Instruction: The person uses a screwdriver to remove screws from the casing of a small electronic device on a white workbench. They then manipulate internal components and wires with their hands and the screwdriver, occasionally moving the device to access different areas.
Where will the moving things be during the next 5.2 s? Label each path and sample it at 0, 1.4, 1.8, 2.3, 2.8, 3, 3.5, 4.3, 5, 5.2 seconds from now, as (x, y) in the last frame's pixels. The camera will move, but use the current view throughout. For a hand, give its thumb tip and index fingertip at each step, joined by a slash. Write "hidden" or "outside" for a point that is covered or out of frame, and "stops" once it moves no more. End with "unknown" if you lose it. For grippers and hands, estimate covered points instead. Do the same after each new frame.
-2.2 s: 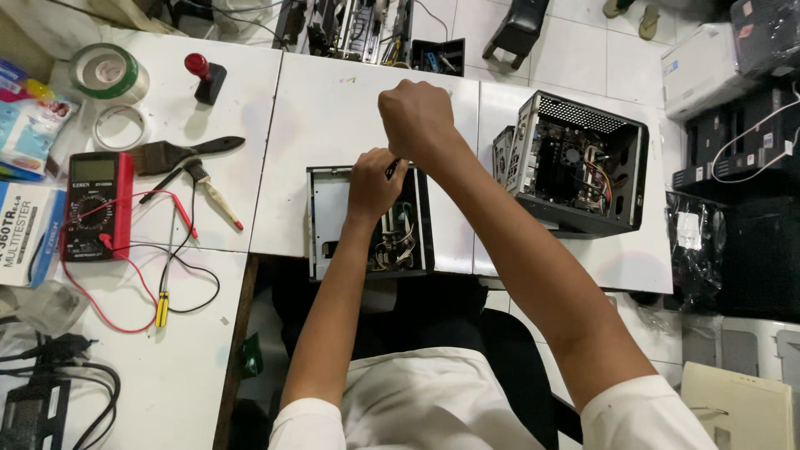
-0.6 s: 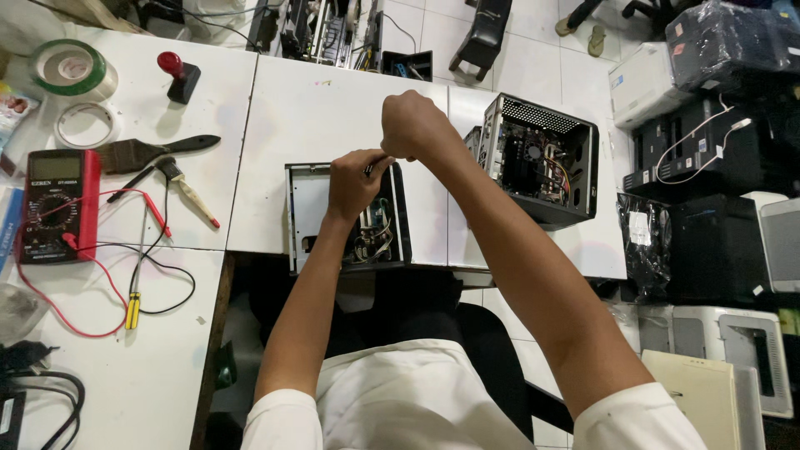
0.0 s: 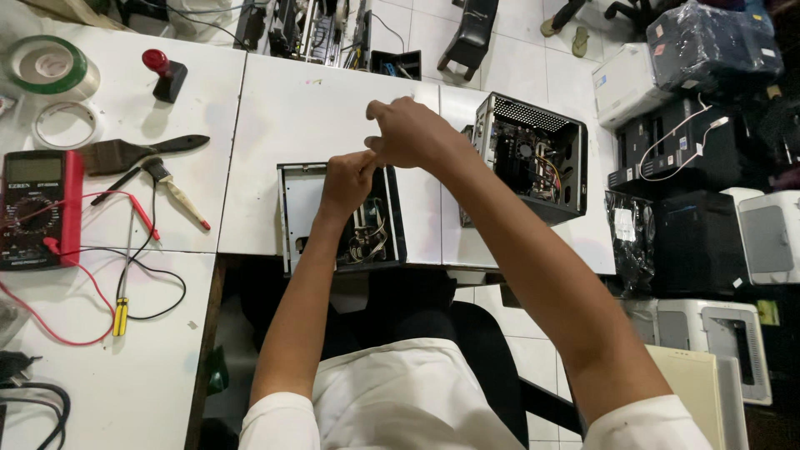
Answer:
long green-handled screwdriver: (380, 148) (363, 137) (375, 124) (371, 144) (383, 146) (388, 146) (401, 148) (384, 153) (370, 157) (313, 92)
left hand: (378, 157)/(381, 153) (388, 150)/(384, 157) (393, 135)/(393, 139) (372, 116)/(368, 154) (363, 116)/(360, 122) (382, 118)/(383, 106) (427, 128)/(406, 166) (389, 118)/(357, 135) (357, 150)/(365, 151) (300, 112)/(304, 114)
right hand: (374, 141)/(372, 119) (308, 76)/(339, 113) (371, 37)/(340, 55) (385, 170)/(384, 166) (383, 167)/(383, 167) (389, 172)/(383, 169) (386, 173)/(387, 167) (386, 168)/(384, 166) (384, 169)/(384, 167) (379, 165)/(390, 154)

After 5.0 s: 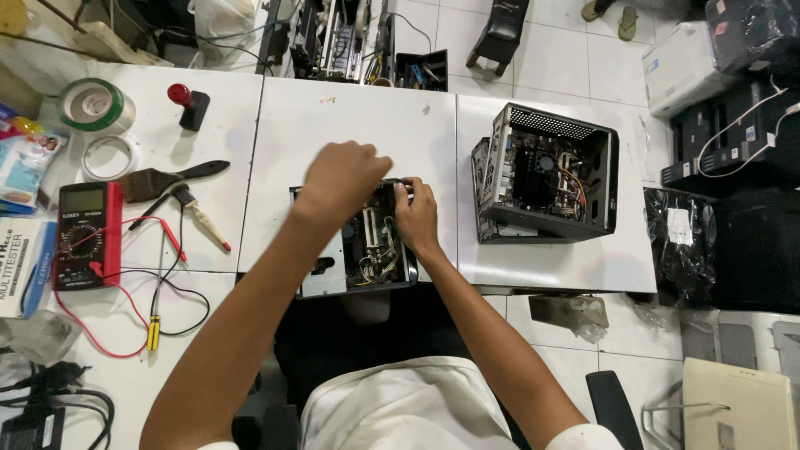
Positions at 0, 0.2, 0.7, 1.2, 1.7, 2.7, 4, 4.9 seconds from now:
small open black computer case with silver plate: (355, 238) (352, 235) (349, 237) (341, 232) (318, 211) (332, 221) (335, 229) (334, 231)
long green-handled screwdriver: (379, 180) (315, 124) (395, 159) (355, 188) (404, 194) (381, 165) (399, 189) (406, 168)
left hand: (365, 175)/(373, 174) (302, 146)/(307, 146) (403, 279)/(384, 231) (401, 285)/(375, 268) (306, 193)/(280, 168) (348, 205)/(324, 160) (356, 218)/(348, 168) (356, 217)/(348, 168)
right hand: (399, 186)/(399, 183) (392, 184)/(403, 171) (369, 170)/(351, 177) (356, 227)/(337, 209) (408, 199)/(405, 194) (391, 159)/(385, 154) (405, 192)/(406, 186) (414, 162)/(413, 157)

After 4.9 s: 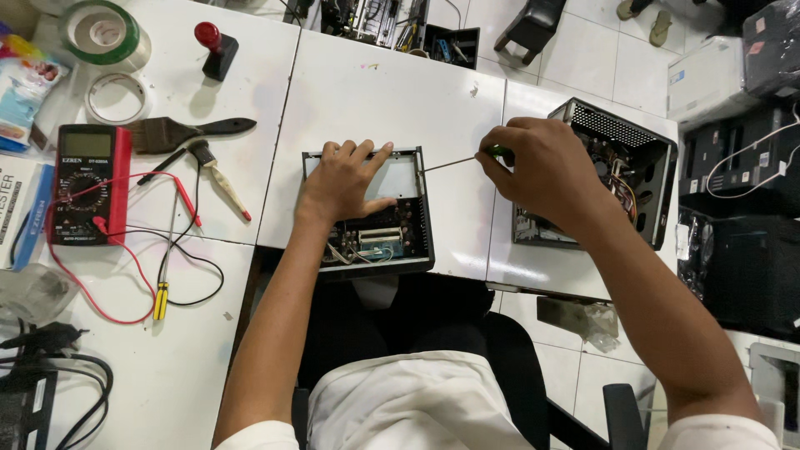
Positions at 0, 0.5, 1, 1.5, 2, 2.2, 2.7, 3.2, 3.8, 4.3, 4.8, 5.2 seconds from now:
small open black computer case with silver plate: (368, 212) (368, 212) (365, 179) (368, 192) (377, 216) stops
long green-handled screwdriver: (472, 159) (473, 163) (470, 172) (444, 153) (411, 150) (409, 150) (409, 151) (405, 149) (404, 145) (380, 123) (374, 124) (374, 127)
left hand: (392, 201)/(392, 147) (392, 200)/(390, 146) (374, 153)/(329, 118) (372, 241)/(325, 216) (375, 226)/(357, 228) (339, 185)/(330, 165) (332, 184)/(331, 168) (331, 184)/(331, 170) (332, 184)/(331, 171) (334, 187)/(331, 166) (335, 187)/(332, 166) (347, 186)/(336, 164)
right hand: (483, 154)/(482, 148) (480, 160)/(482, 151) (478, 177)/(477, 164) (456, 157)/(453, 151) (415, 152)/(413, 148) (414, 152)/(412, 147) (415, 152)/(412, 147) (413, 150)/(409, 146) (411, 141)/(414, 146) (369, 117)/(399, 123) (409, 111)/(399, 116) (403, 112)/(392, 118)

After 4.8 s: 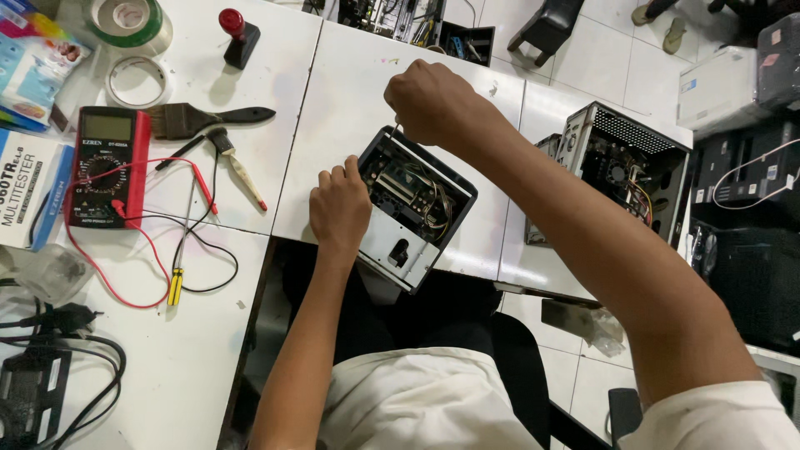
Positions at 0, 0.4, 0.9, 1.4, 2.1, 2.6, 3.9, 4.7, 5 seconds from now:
small open black computer case with silver plate: (400, 210) (398, 210) (401, 212) (405, 213) (411, 211) stops
long green-handled screwdriver: (399, 121) (398, 124) (388, 128) (393, 111) (383, 118) hidden hidden hidden hidden
left hand: (353, 182)/(351, 161) (365, 181)/(355, 159) (399, 136)/(397, 145) (406, 92)/(409, 109) (389, 115)/(378, 99) (408, 109)/(402, 115) (376, 109)/(380, 107) (405, 103)/(410, 106) (382, 106)/(387, 103)
right hand: (433, 109)/(425, 114) (427, 110)/(418, 116) (378, 117)/(392, 98) (431, 100)/(427, 99) (413, 132)/(421, 144) (411, 134)/(419, 145) (404, 146)/(412, 150) stops

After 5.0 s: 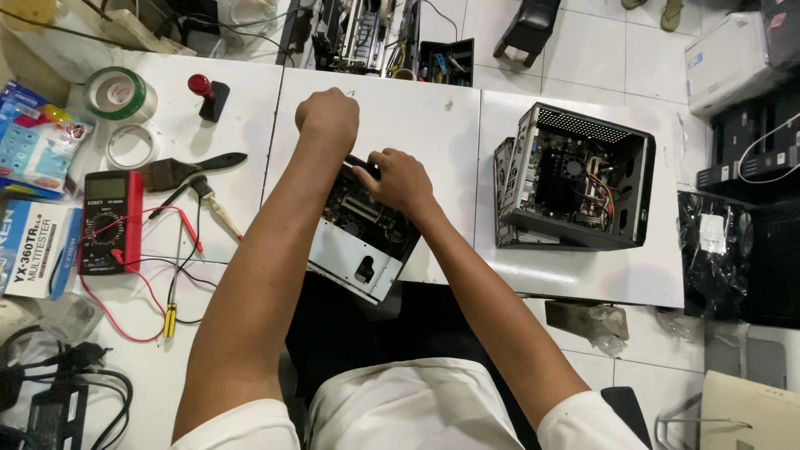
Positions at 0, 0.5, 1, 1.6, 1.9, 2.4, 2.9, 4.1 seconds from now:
small open black computer case with silver plate: (358, 228) (354, 228) (354, 229) (340, 217) stops
left hand: (331, 133)/(338, 130) (345, 125)/(343, 123) (342, 132)/(341, 129) (348, 122)/(347, 121) (363, 127)/(361, 121) (391, 85)/(394, 88) (364, 92)/(376, 111) (359, 119)/(358, 112)
right hand: (356, 169)/(372, 169) (357, 172)/(363, 161) (358, 170)/(363, 163) (371, 163)/(379, 151) (377, 167)/(383, 154) stops

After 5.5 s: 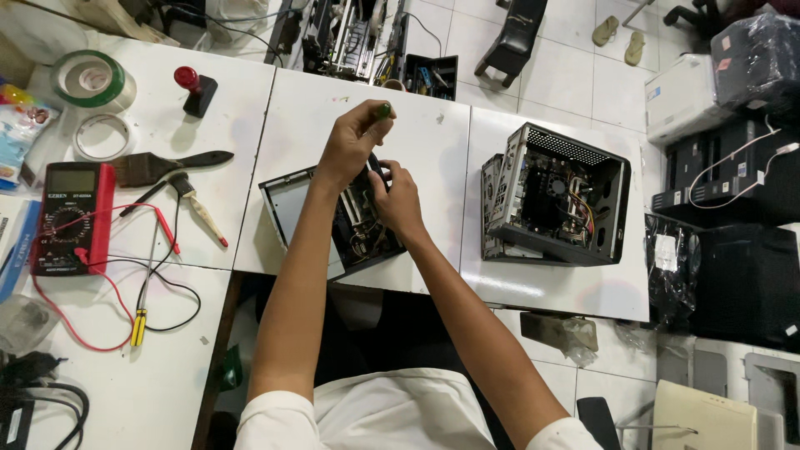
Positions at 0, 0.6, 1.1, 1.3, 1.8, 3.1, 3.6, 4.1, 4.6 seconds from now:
long green-handled screwdriver: (376, 129) (359, 125) (380, 134) (375, 132) hidden hidden (366, 122) (373, 140) (380, 154)
left hand: (393, 119)/(398, 116) (351, 108)/(377, 109) (394, 125)/(392, 110) (388, 130)/(382, 109) (361, 122)/(353, 110) (397, 112)/(388, 86) (355, 82)/(340, 60) (321, 158)/(306, 174) (325, 159)/(310, 174)
right hand: (370, 171)/(379, 163) (369, 172)/(378, 163) (371, 170)/(379, 162) (370, 170)/(378, 163) (372, 171)/(376, 162) (367, 135)/(379, 132) (356, 118)/(363, 134) (386, 135)/(391, 140) (389, 147)/(406, 156)

